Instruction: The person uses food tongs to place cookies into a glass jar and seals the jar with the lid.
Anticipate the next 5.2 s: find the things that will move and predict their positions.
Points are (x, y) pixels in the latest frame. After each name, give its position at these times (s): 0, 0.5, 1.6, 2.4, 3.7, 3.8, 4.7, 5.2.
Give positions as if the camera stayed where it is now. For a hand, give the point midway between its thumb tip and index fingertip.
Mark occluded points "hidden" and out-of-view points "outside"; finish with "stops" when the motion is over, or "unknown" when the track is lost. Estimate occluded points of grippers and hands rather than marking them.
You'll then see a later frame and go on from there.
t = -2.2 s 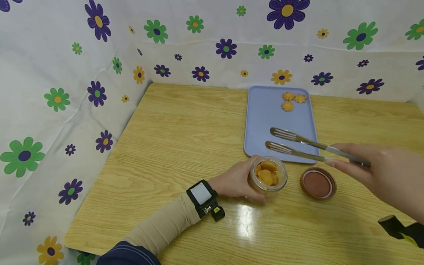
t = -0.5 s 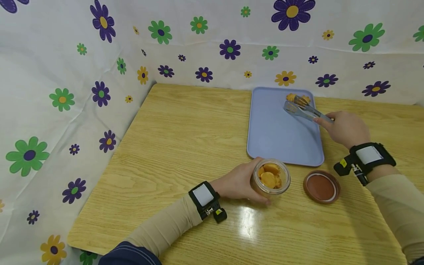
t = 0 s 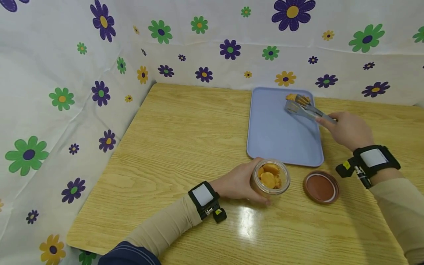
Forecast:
metal food tongs: (313, 113) (325, 103) (331, 173) (314, 176) (336, 145) (339, 130) (323, 103) (323, 104)
flower-shaped cookie: (293, 107) (293, 97) (280, 165) (271, 173) (275, 179) stops
right hand: (308, 120) (321, 112) (330, 171) (312, 176) (336, 145) (340, 133) (320, 109) (319, 111)

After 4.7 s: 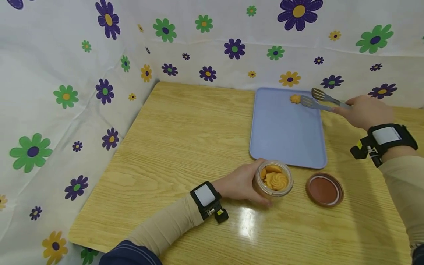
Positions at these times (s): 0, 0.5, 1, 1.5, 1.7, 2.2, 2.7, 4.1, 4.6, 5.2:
metal food tongs: (329, 104) (328, 105) (329, 105) (326, 105) (325, 109) (335, 120) (341, 169) (327, 180) (336, 122) (321, 97)
flower-shaped cookie: (308, 101) (308, 101) (308, 101) (307, 99) (305, 104) (302, 107) (285, 157) (276, 176) stops
right hand: (325, 110) (324, 112) (325, 113) (320, 114) (320, 119) (329, 127) (338, 167) (324, 176) (334, 127) (317, 106)

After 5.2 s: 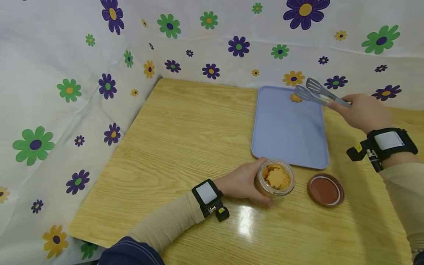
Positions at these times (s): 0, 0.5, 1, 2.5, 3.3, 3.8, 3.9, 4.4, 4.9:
metal food tongs: (325, 97) (316, 101) (316, 103) (363, 144) (345, 177) (336, 177) (339, 176) (357, 143) (367, 89)
flower-shaped cookie: (296, 98) (296, 98) (297, 97) (300, 126) (284, 169) (277, 172) stops
right hand: (321, 106) (311, 108) (310, 111) (359, 146) (339, 174) (331, 175) (334, 173) (352, 144) (358, 103)

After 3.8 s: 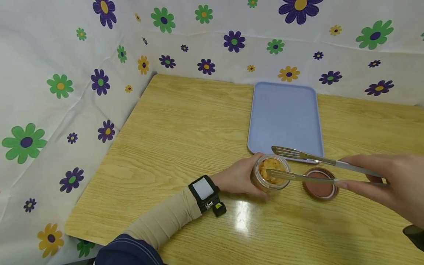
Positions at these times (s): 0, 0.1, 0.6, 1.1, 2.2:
metal food tongs: (330, 172) (333, 171) (350, 138) (360, 85) (284, 108)
right hand: (325, 170) (328, 168) (345, 139) (352, 98) (278, 119)

